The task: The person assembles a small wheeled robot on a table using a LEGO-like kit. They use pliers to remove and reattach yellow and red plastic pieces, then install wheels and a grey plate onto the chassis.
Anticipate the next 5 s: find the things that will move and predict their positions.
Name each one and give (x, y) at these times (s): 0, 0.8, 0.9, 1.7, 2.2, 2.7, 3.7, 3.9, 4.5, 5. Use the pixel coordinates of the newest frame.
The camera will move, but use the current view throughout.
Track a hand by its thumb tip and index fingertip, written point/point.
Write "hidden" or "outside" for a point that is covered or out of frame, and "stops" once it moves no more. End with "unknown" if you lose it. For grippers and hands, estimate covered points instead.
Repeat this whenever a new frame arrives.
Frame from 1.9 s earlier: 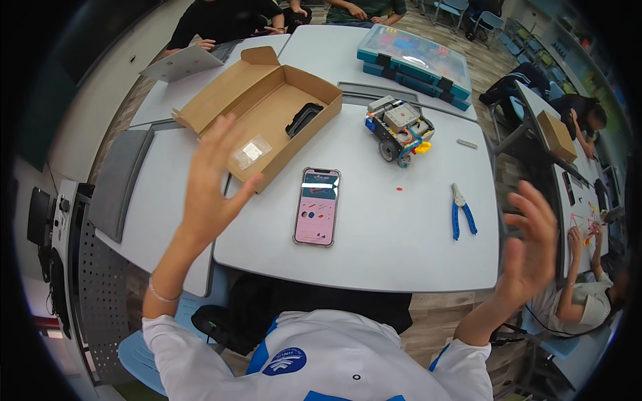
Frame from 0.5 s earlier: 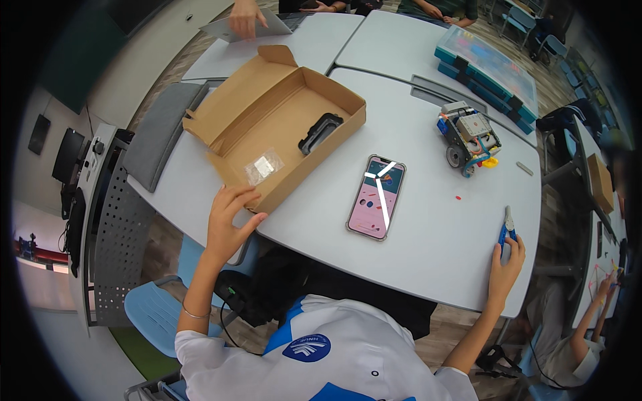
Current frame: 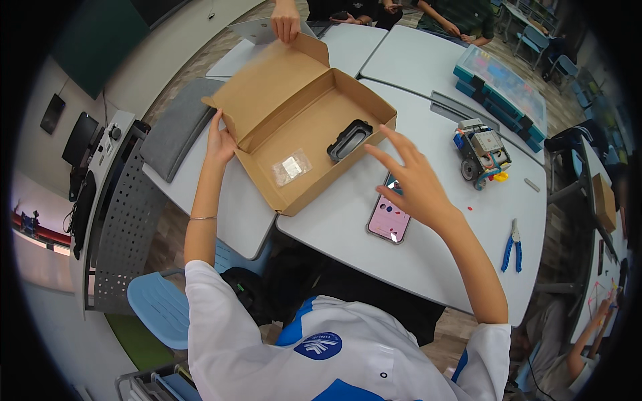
open cardboard box: (304, 132) (189, 99) (190, 95) (237, 92) stops
smartphone: (391, 212) (391, 212) (391, 212) (391, 212) (387, 198) (355, 184) stops
small wheeled robot: (481, 152) (481, 152) (481, 152) (481, 152) (481, 152) (481, 152) (468, 147) (468, 152) (442, 182) (444, 183)
left hand: (218, 108)/(240, 117) (128, 92)/(130, 105) (130, 97)/(132, 110) (344, 159)/(343, 129) (391, 201)/(382, 156) (429, 182)/(444, 144) (460, 171)/(466, 158) (456, 176)/(460, 163) (411, 209)/(428, 198) (420, 223)/(418, 216)
right hand: (384, 183)/(372, 149) (425, 205)/(421, 180) (436, 226)/(432, 201) outside (500, 253)/(515, 240) (502, 258)/(518, 245) stops

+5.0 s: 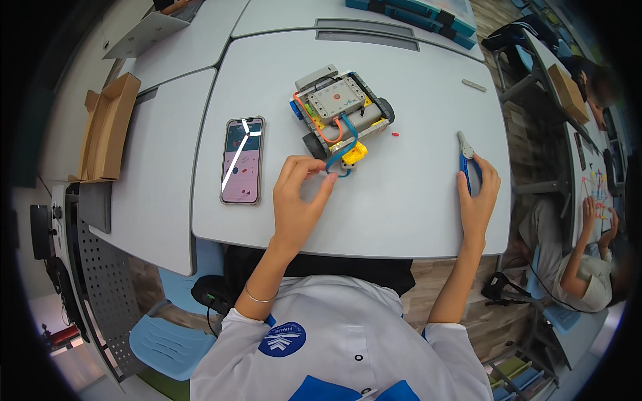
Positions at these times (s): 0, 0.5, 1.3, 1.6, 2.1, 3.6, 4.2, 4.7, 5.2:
blue-handled pliers: (467, 158) (447, 159) (371, 190) (368, 184) (363, 183) (364, 186) stops
left hand: (328, 173)/(323, 166) (308, 146)/(314, 140) (334, 152)/(334, 139) (342, 152)/(345, 137) (343, 154)/(343, 137) (345, 160)/(344, 141) (334, 174)/(340, 154) (336, 174)/(342, 153) (336, 168)/(342, 150)
right hand: (464, 175)/(476, 157) (447, 178)/(458, 156) (364, 217)/(383, 172) (359, 209)/(381, 167) (348, 210)/(375, 168) (350, 203)/(373, 164) (349, 204)/(366, 170) stops

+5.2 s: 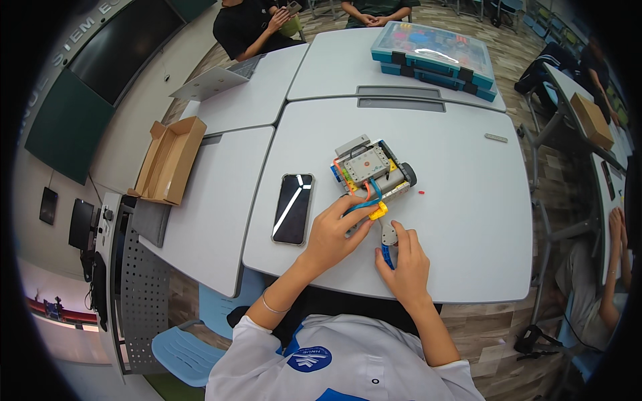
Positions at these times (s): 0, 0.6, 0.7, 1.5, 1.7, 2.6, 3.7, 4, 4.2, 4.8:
blue-handled pliers: (389, 241) (388, 241) (390, 241) (388, 237) (388, 238) (386, 240) (386, 243) (391, 263) (392, 251) (439, 216)
small wheeled robot: (372, 174) (371, 175) (373, 177) (374, 175) (374, 175) (372, 175) (374, 176) (362, 166) (355, 168) (362, 175)
small red pin: hidden hidden hidden hidden hidden hidden hidden (387, 229) (387, 216) (424, 194)
left hand: (369, 222)/(374, 206) (368, 219)/(372, 206) (369, 217)/(372, 204) (365, 213)/(372, 200) (367, 214)/(373, 200) (365, 214)/(372, 201) (366, 215)/(374, 202) (346, 188)/(346, 175) (346, 189)/(345, 178) (361, 216)/(365, 203)
right hand: (380, 251)/(395, 223) (378, 250)/(395, 219) (378, 249)/(397, 218) (377, 248)/(398, 214) (377, 247)/(398, 215) (372, 248)/(387, 227) (372, 252)/(388, 230) (372, 271)/(387, 250) (375, 260)/(389, 240) (435, 229)/(446, 213)

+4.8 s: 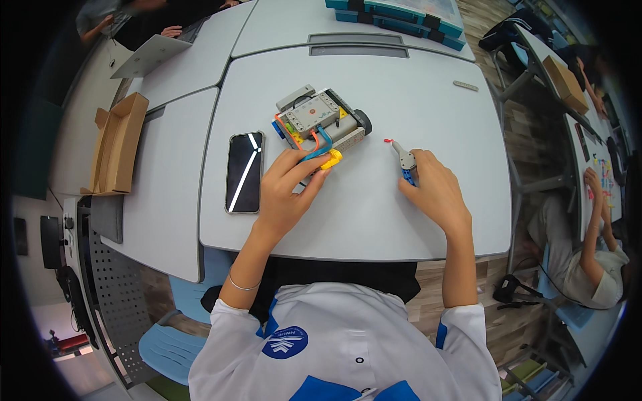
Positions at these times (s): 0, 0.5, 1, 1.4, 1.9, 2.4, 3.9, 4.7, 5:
smartphone: (245, 172) (245, 172) (245, 172) (245, 172) (245, 172) (244, 173) (182, 187) stops
blue-handled pliers: (409, 166) (413, 177) (417, 193) (428, 195) (426, 192) (426, 192) (400, 195) (328, 145) (324, 144)
small wheeled robot: (320, 125) (319, 127) (314, 129) (314, 129) (314, 129) (314, 129) (314, 129) (304, 133) (305, 134)
small red pin: (391, 142) (393, 151) hidden hidden hidden (377, 147) (377, 147) hidden hidden
left hand: (323, 171)/(326, 156) (331, 189)/(329, 171) (395, 173)/(399, 166) (389, 141)/(396, 138) (386, 139)/(385, 135) (255, 172)/(225, 152) (321, 185)/(317, 166) (293, 148)/(291, 138) (295, 148)/(293, 138)
right hand: (407, 181)/(417, 162) (408, 191)/(423, 154) (409, 215)/(408, 161) (420, 214)/(421, 165) (417, 209)/(424, 168) (416, 208)/(425, 170) (391, 212)/(394, 172) (311, 154)/(308, 129) (313, 152)/(303, 129)

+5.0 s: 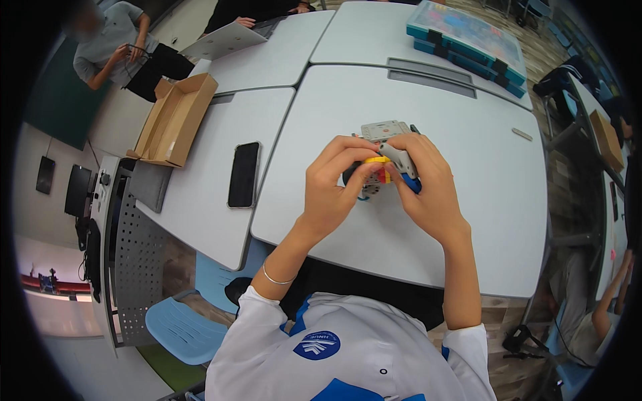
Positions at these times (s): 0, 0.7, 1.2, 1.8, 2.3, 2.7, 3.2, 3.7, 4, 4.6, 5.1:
blue-handled pliers: (403, 166) (402, 173) (402, 178) (397, 183) (396, 185) (397, 187) (396, 188) (396, 189) (396, 189) (395, 193) (395, 205)
left hand: (375, 165)/(375, 155) (377, 169)/(373, 164) (375, 171)/(370, 165) (364, 177)/(368, 169) (366, 184)/(371, 172) (366, 187)/(371, 175) (364, 187)/(370, 177) (362, 188)/(368, 178) (363, 188)/(368, 178) (363, 190)/(368, 181) (364, 202)/(373, 192)
right hand: (390, 172)/(388, 149) (395, 176)/(389, 156) (393, 181)/(387, 158) (394, 187)/(386, 163) (394, 191)/(385, 170) (396, 194)/(386, 173) (395, 194)/(385, 174) (394, 195)/(385, 174) (393, 195)/(385, 175) (390, 197)/(384, 176) (395, 204)/(388, 189)

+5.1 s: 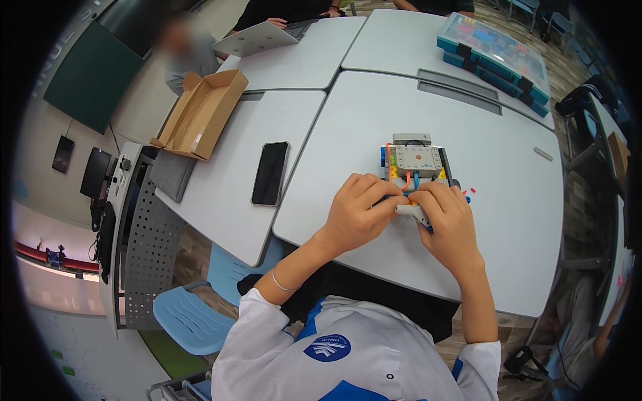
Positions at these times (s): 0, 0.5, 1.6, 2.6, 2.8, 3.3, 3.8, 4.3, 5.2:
blue-handled pliers: (420, 216) (421, 235) (418, 236) (427, 240) (426, 237) (427, 238) (427, 238) (427, 239) (515, 122)
left hand: (390, 210)/(401, 201) (386, 223)/(399, 218) (405, 216)/(410, 230) (278, 204)/(264, 193) (285, 197)/(272, 184) (395, 224)/(389, 199) (397, 231)/(403, 217) stops
right hand: (420, 215)/(415, 200) (423, 229)/(415, 214) (418, 232)/(415, 214) (431, 237)/(419, 219) (431, 238)/(418, 218) (429, 238)/(418, 216) (428, 239)/(417, 216) (427, 240)/(417, 215) (508, 129)/(516, 96)

